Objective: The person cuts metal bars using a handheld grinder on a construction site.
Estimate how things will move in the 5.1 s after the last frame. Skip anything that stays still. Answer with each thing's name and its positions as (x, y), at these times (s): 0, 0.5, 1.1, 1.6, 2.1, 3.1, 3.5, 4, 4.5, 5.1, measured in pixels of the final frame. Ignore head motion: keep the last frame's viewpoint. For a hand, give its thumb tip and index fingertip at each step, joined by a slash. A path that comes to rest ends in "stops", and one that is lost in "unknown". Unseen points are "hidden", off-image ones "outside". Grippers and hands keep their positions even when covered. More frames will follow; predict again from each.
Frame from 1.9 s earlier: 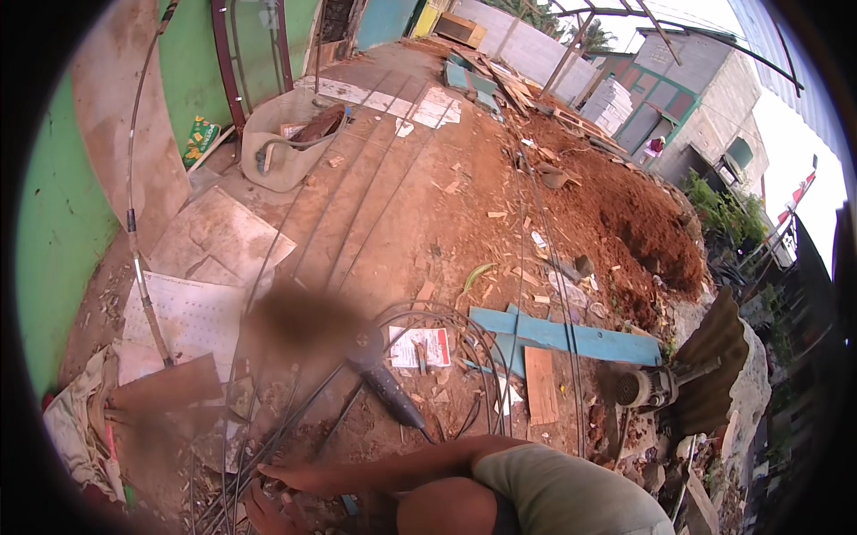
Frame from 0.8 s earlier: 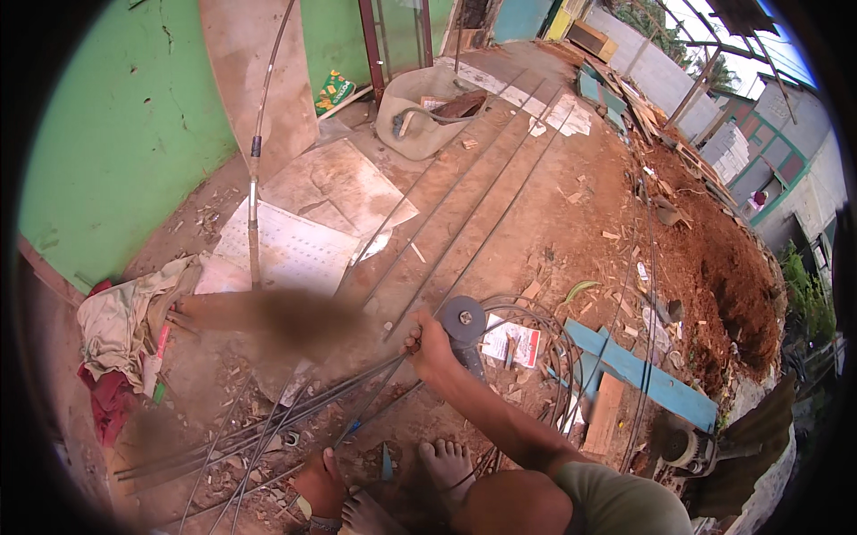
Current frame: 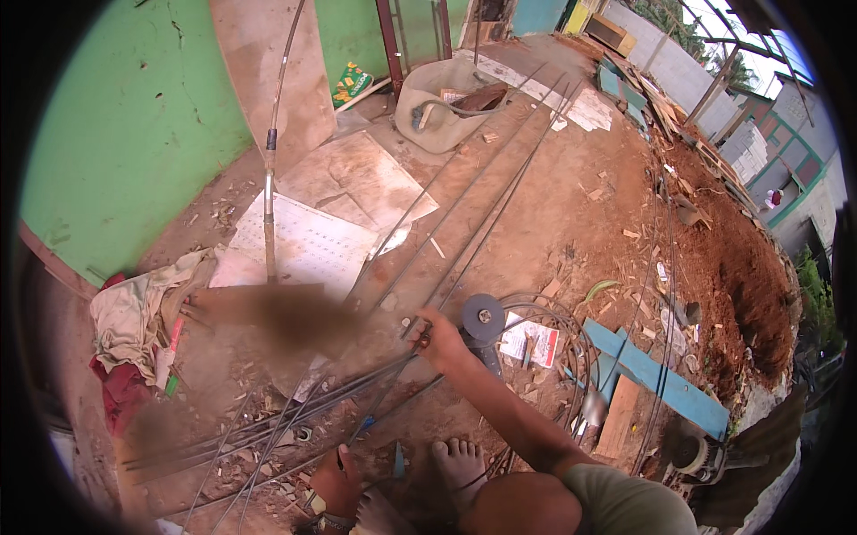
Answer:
thin cut steel bar: (466, 267) (372, 312) (376, 293) (397, 269) (409, 254) (428, 219) stops
thin cut steel bar: (494, 205) (494, 205) (494, 205) (494, 205) (494, 205) (492, 205) (506, 194) (447, 236) (441, 269) (457, 266)
left hand: (344, 450)/(345, 460) (356, 433)/(335, 419) (260, 468)/(247, 465) (273, 464)/(262, 461) (276, 462)/(263, 460) (274, 460)/(262, 463) (287, 457)/(266, 455) (282, 463)/(263, 464) (328, 447)/(304, 427) (359, 451)/(358, 450)
right hand: (419, 311)/(419, 319) (380, 368)/(375, 377) (390, 317)/(384, 319) (402, 292)/(396, 293) (413, 270)/(410, 272) (429, 304)/(438, 298) (432, 276)/(438, 281) (387, 323)/(384, 326) (370, 375)/(373, 376) (429, 321)/(422, 325)

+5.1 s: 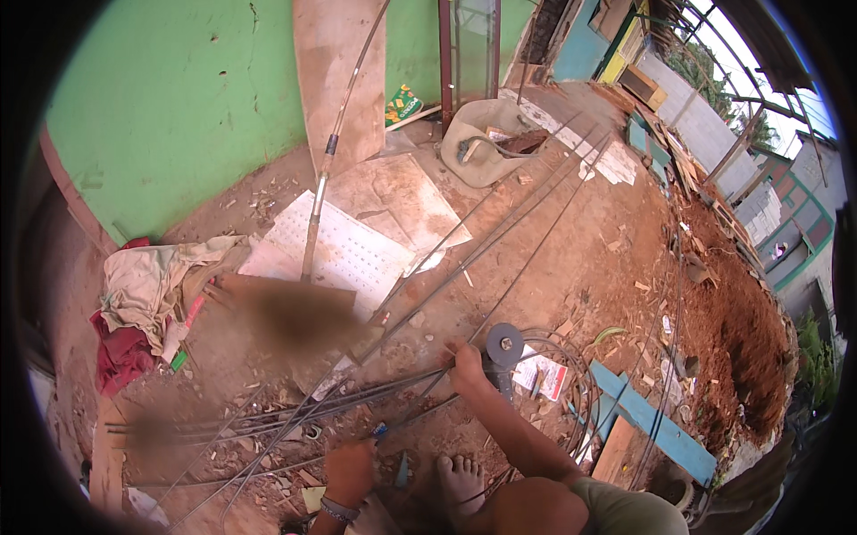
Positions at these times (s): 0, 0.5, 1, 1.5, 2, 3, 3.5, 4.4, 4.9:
thin cut steel bar: (506, 290) (509, 283) (504, 288) (505, 289) (508, 288) (501, 284) (487, 284) (524, 263) (528, 259)
left hand: (371, 454)/(370, 453) (363, 454)/(366, 451) (366, 463)/(366, 462) (366, 466)/(365, 465) (363, 462)/(362, 462) (395, 475)/(393, 475) (389, 443)/(381, 440) (335, 455)/(326, 436) (329, 462)/(323, 442)
right hand: (456, 341)/(449, 344) (481, 308)/(476, 315) (460, 322)/(464, 328) (455, 331)/(461, 335) (455, 328)/(459, 331) (465, 324)/(464, 329) (438, 355)/(429, 355) (459, 326)/(453, 325) (466, 320)/(460, 319)

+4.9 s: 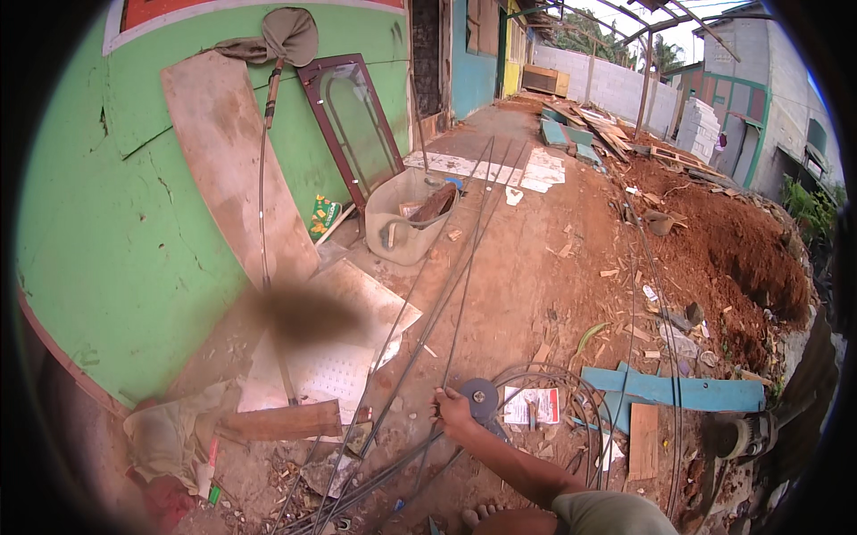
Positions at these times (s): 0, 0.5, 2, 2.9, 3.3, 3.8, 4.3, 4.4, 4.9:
thin cut steel bar: (458, 321) (459, 320) (460, 319) (447, 318) (435, 321) (421, 321) stops
left hand: outside/(355, 530) outside/(359, 531) outside outside outside outside/(379, 533) outside/(388, 531) stops
right hand: (437, 390)/(433, 391) (438, 387)/(434, 389) (442, 383)/(438, 386) (429, 384)/(430, 380) (412, 383)/(411, 378) (398, 372)/(397, 372) (398, 376)/(396, 380) (398, 377)/(396, 381) (392, 381)/(391, 381)

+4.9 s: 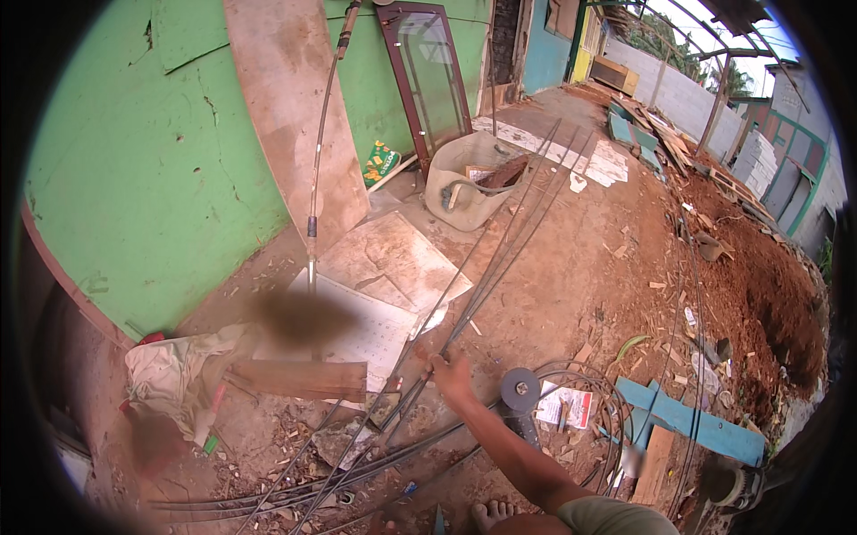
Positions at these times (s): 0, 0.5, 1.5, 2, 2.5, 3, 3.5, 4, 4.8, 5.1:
thin cut steel bar: (475, 294) (473, 293) (455, 301) (459, 284) (467, 276) (473, 272) (474, 274) (469, 278) (463, 281) (462, 284)
left hand: (397, 531)/(389, 512) (396, 527)/(385, 511) (361, 490)/(351, 477) (369, 427)/(359, 417) (374, 427)/(366, 422) (384, 438)/(376, 427) (390, 435)/(379, 425) (379, 432)/(375, 425) (374, 436)/(369, 425) (371, 431)/(367, 425)
right hand: (434, 354)/(433, 354) (433, 352)/(433, 350) (424, 350)/(422, 348) (415, 350)/(417, 345) (416, 354)/(417, 351) (421, 363)/(424, 358) (425, 357)/(428, 356) (419, 354)/(420, 351) stops

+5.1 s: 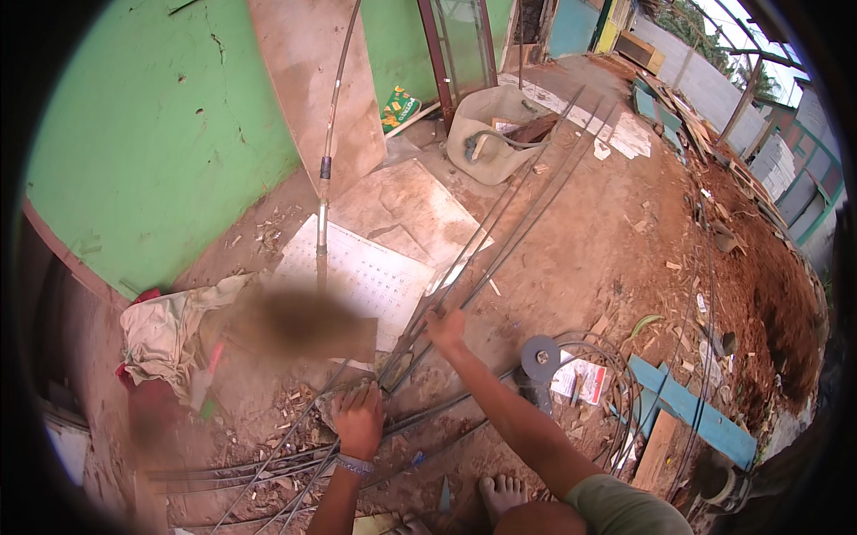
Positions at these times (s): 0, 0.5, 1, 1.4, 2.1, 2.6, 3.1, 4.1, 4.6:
thin cut steel bar: (482, 241) (461, 260) (471, 251) (480, 238) (470, 248) (469, 248) (480, 251) (572, 277) (575, 272)
left hand: (377, 398)/(374, 390) (369, 402)/(362, 396) stops
right hand: (427, 312)/(427, 310) (429, 310)/(430, 306) (432, 310)/(432, 306) (424, 314)/(429, 313) (431, 311)/(432, 307) (430, 309)/(432, 308) (441, 308)/(440, 307) (550, 320)/(543, 331) (552, 294)/(544, 308)

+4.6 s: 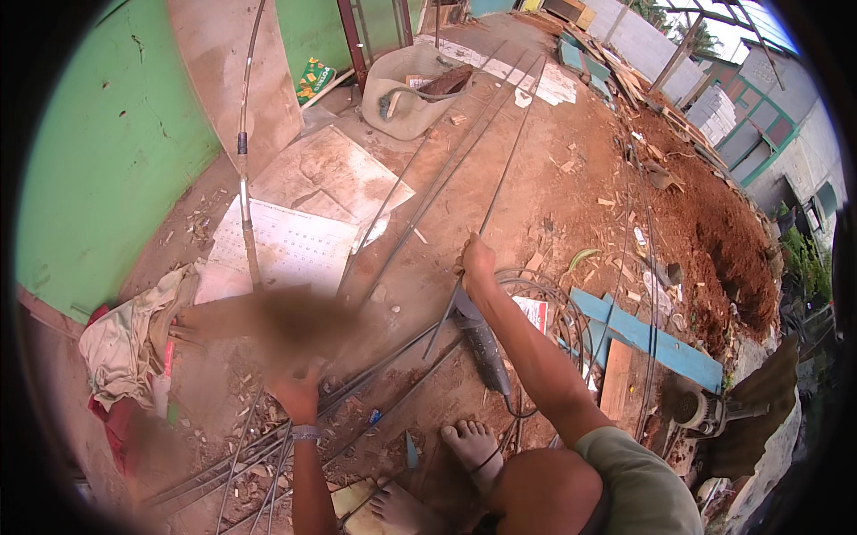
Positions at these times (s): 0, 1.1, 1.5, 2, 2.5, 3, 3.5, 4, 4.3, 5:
thin cut steel bar: (491, 207) (427, 213) (426, 201) stops
right hand: (473, 233)/(466, 247) (385, 278)/(382, 286) (381, 267)/(386, 274) (392, 311)/(398, 301) (338, 327)/(337, 326) (318, 349)/(316, 344) (316, 352)/(315, 347) (320, 356)/(319, 355) (326, 352)/(324, 346) (315, 355)/(311, 347)

